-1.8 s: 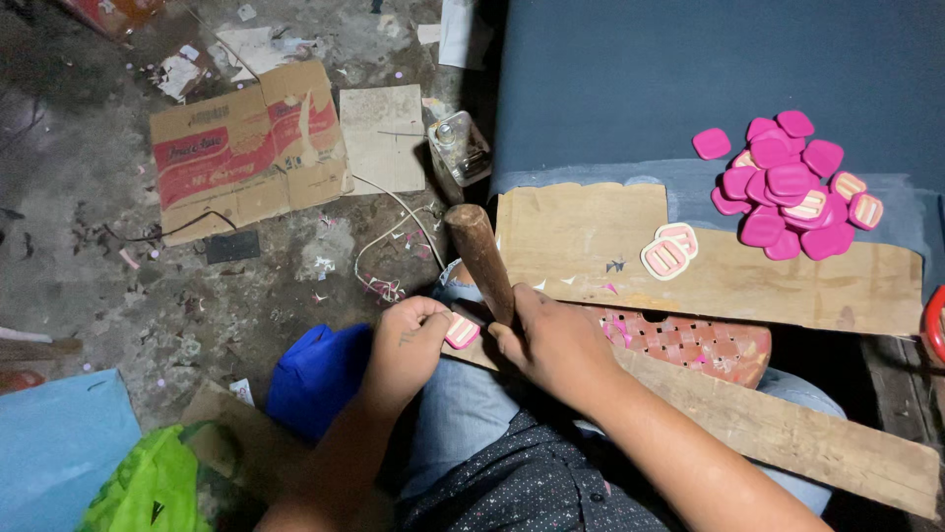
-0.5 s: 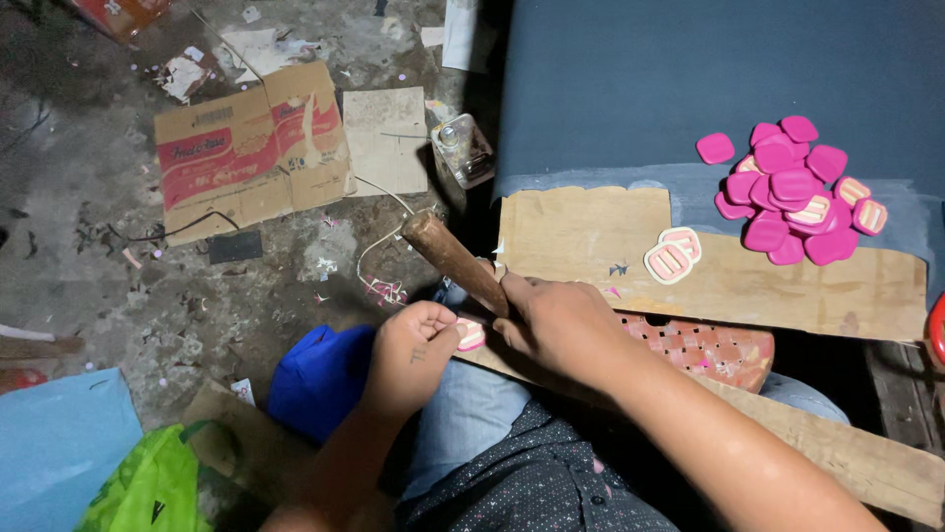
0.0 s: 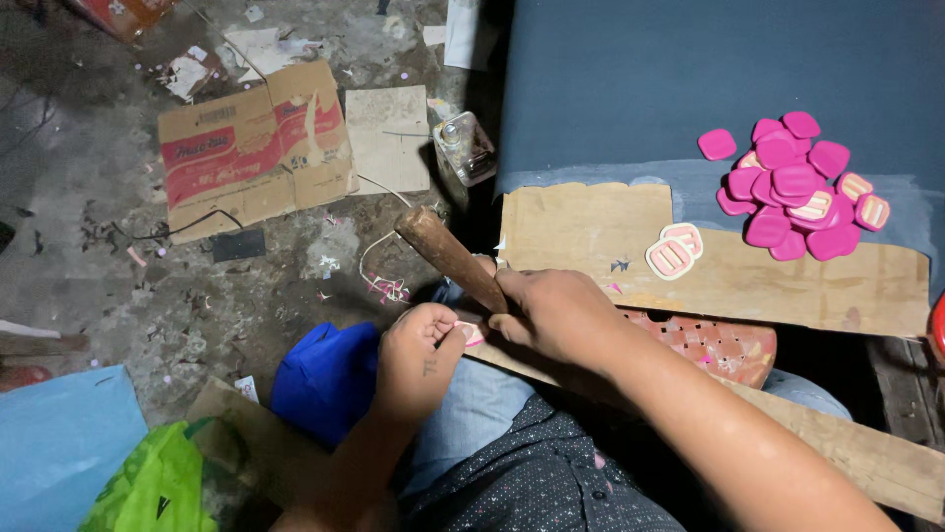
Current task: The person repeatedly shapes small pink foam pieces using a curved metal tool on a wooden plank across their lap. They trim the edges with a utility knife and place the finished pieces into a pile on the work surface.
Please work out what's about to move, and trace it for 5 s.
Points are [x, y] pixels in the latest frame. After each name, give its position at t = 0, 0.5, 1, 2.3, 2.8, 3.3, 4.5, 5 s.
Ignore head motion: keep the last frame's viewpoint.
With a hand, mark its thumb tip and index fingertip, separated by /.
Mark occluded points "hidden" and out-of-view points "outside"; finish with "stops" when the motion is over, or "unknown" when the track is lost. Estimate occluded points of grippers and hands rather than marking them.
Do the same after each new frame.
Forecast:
wooden-handled metal hammer: [464, 272] [773, 413] [744, 452] [638, 372] [663, 386] [675, 382] [670, 389] [648, 380]
pink rounded square piece: [468, 334] [490, 332] [594, 372] [585, 377] [590, 376] [592, 360] [591, 371] [588, 377]
left hand: [461, 327]/[455, 323] [483, 332]/[480, 326] [587, 374]/[586, 363] [588, 395]/[591, 380] [576, 397]/[583, 385] [582, 401]/[583, 381] stops
right hand: [497, 327]/[508, 295] [684, 371]/[685, 333] [758, 441]/[736, 401] [619, 400]/[623, 386] [653, 426]/[646, 408] [674, 420]/[668, 381] [658, 419]/[644, 411] [648, 424]/[642, 397]

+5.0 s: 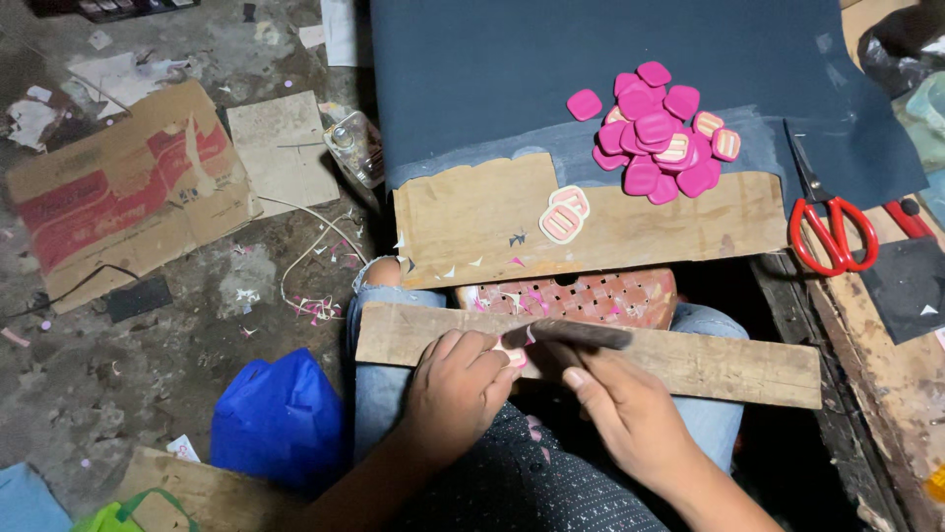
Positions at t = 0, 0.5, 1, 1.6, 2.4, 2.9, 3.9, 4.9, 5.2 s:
wooden-handled metal hammer: [570, 343] [566, 358] [597, 357] [626, 334] [615, 326] [611, 329] [608, 338] [591, 369] [594, 376]
pink rounded square piece: [511, 355] [507, 350] [512, 350] [497, 342] [522, 380] [501, 351] [508, 355] [504, 344] [521, 358]
left hand: [513, 372]/[506, 364] [526, 375]/[511, 362] [519, 386]/[509, 362] [497, 341]/[510, 343] [531, 382]/[536, 386] [515, 357]/[512, 354] [511, 350]/[509, 342] [498, 352]/[493, 342] [514, 357]/[515, 348]
right hand: [576, 385]/[568, 361] [561, 391]/[566, 387] [590, 392]/[584, 376] [627, 360]/[612, 333] [622, 360]/[601, 337] [607, 361]/[590, 345] [601, 359]/[588, 343] [587, 394]/[584, 349] [583, 387]/[580, 345]

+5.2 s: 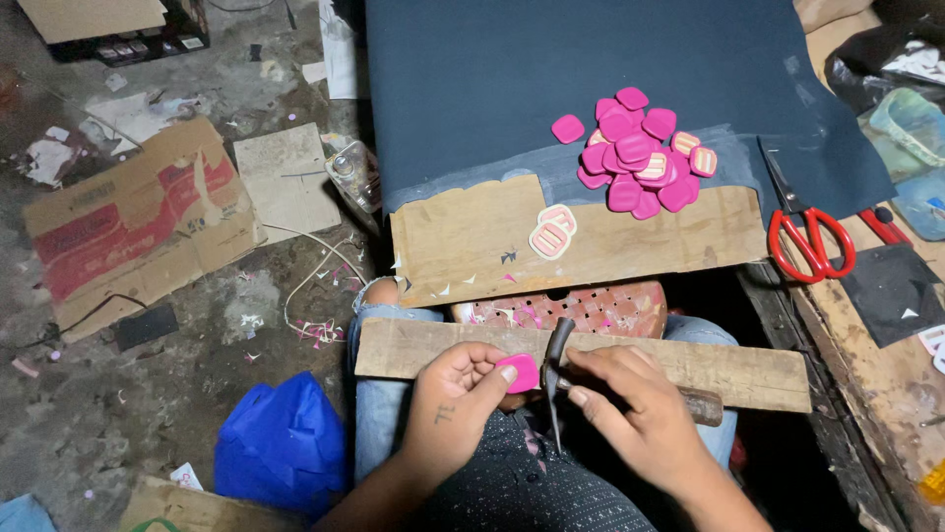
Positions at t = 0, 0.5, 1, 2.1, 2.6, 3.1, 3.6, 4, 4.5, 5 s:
wooden-handled metal hammer: [588, 387] [647, 397] stops
pink rounded square piece: [517, 372] [587, 280] hidden hidden hidden hidden hidden hidden hidden hidden
pink rounded square piece with white rim: [549, 241] [549, 241] [546, 238] [511, 363] [516, 360] [514, 381] [520, 374] [516, 385] [523, 379] [524, 378]
left hand: [510, 372]/[511, 363] [498, 334]/[498, 325] [496, 328]/[490, 323] [516, 373]/[512, 350] [517, 369]/[520, 360] [523, 389]/[521, 384] [525, 385]/[526, 377] [518, 397]/[521, 387] [523, 390]/[523, 383] [519, 392]/[521, 377]
right hand: [577, 399]/[572, 357] [603, 282]/[601, 281] [548, 245]/[578, 240] [524, 351]/[524, 351] [542, 360]/[538, 349] [540, 373]/[538, 370] [550, 367]/[546, 364] [545, 373]/[540, 376] [551, 368]/[546, 368] [557, 362]/[552, 368]

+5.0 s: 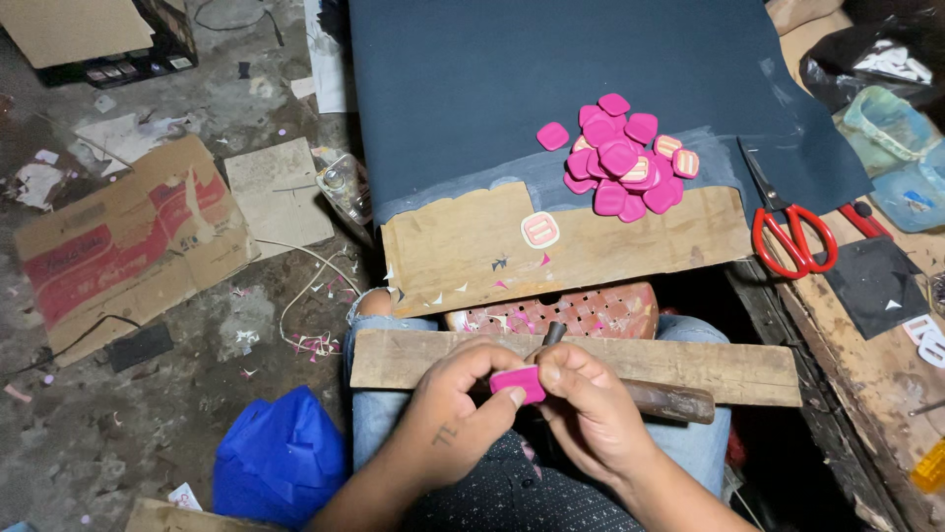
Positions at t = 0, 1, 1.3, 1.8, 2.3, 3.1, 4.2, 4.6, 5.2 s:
wooden-handled metal hammer: [641, 398] [641, 398] [641, 398] [641, 398] [620, 380] [461, 270] [388, 284] [388, 280] [394, 277]
pink rounded square piece with white rim: [517, 384] [515, 382] [512, 391] [503, 364] [378, 350] [389, 351] [391, 359] stops
left hand: [514, 398]/[516, 383] [519, 392]/[520, 381] [514, 400]/[516, 390] [496, 373]/[505, 359] [370, 355]/[375, 333] [391, 344]/[390, 337] [381, 349]/[383, 346] [378, 353]/[383, 348] [378, 350]/[373, 341]
right hand: [552, 367]/[547, 373] [548, 376]/[542, 377] [548, 380]/[537, 381] [517, 414]/[523, 386] [679, 420]/[658, 363] [452, 324]/[472, 287] [408, 342]/[428, 310] [407, 339]/[425, 306] [407, 341]/[420, 301]

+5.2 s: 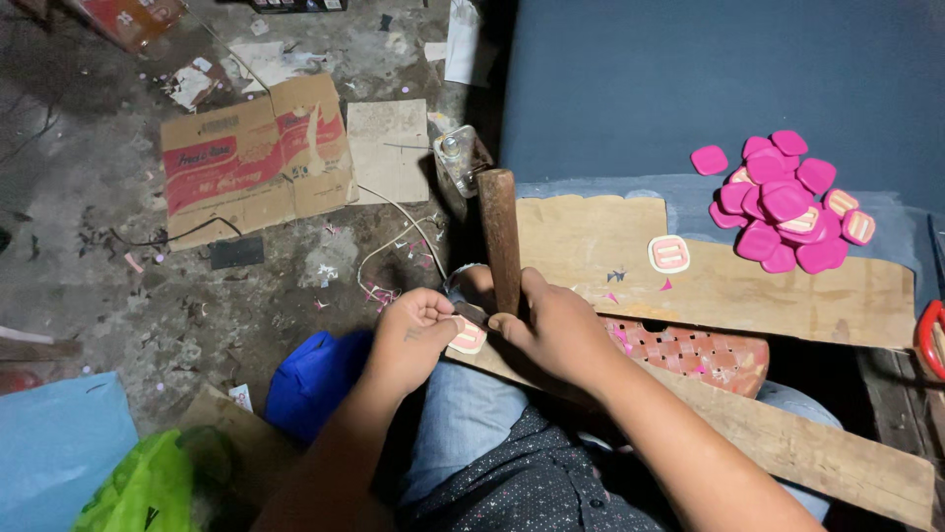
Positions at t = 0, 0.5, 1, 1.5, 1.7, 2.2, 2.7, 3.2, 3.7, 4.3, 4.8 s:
right hand: [496, 323]/[517, 288] [499, 321]/[522, 292] [500, 324]/[525, 297] [499, 337]/[529, 315] [497, 321]/[521, 294] [496, 321]/[521, 293] [500, 328]/[524, 299] [497, 329]/[519, 303] [494, 321]/[518, 293] [499, 325]/[515, 290] [496, 321]/[510, 289]

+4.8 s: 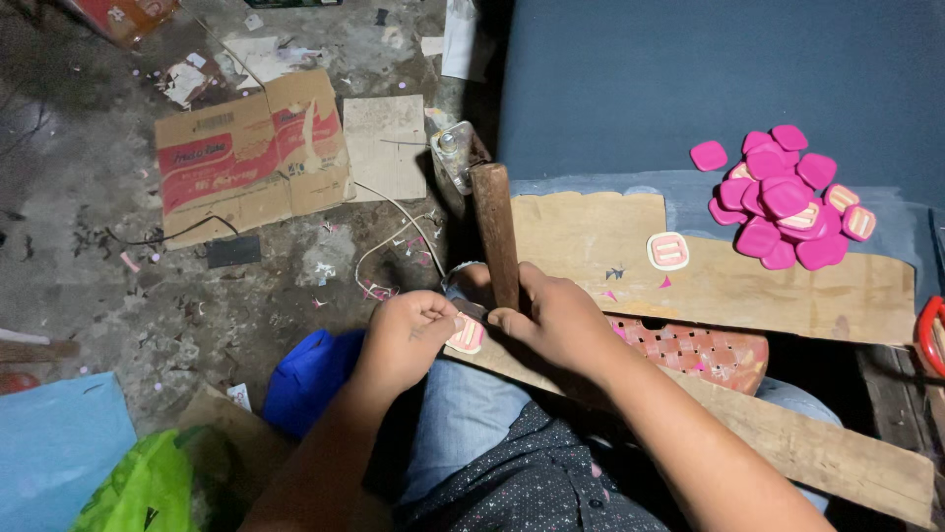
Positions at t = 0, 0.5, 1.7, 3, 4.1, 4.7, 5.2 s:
wooden-handled metal hammer: [501, 251] [501, 273] [489, 274] [495, 259] [498, 271] [479, 282] [477, 276]
right hand: [494, 320]/[508, 287] [497, 331]/[518, 300] [497, 331]/[519, 304] [493, 326]/[508, 295] [497, 331]/[514, 304] stops

